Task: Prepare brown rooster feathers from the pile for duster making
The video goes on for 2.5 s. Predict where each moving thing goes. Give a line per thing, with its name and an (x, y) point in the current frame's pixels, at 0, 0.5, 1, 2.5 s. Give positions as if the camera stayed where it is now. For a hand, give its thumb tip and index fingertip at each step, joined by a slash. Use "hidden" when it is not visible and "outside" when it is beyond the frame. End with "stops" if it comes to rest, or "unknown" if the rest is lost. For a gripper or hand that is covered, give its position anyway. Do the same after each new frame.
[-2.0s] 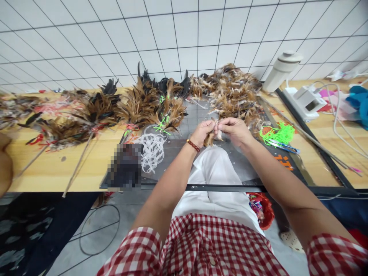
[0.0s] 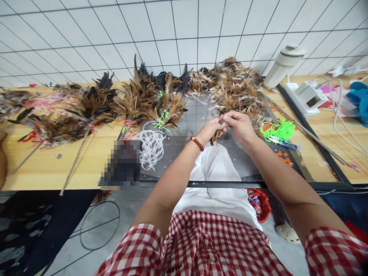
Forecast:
small bunch of brown feathers: (214, 136) (203, 127) (206, 129) (212, 134)
single brown rooster feather: (223, 121) (218, 108) (215, 105) (219, 107)
left hand: (226, 124)/(226, 124) (201, 109)/(203, 115) (205, 112)/(206, 117) (220, 114)/(217, 123)
right hand: (221, 117)/(223, 119) (220, 113)/(219, 113) (220, 111)/(217, 111) (221, 110)/(219, 113)

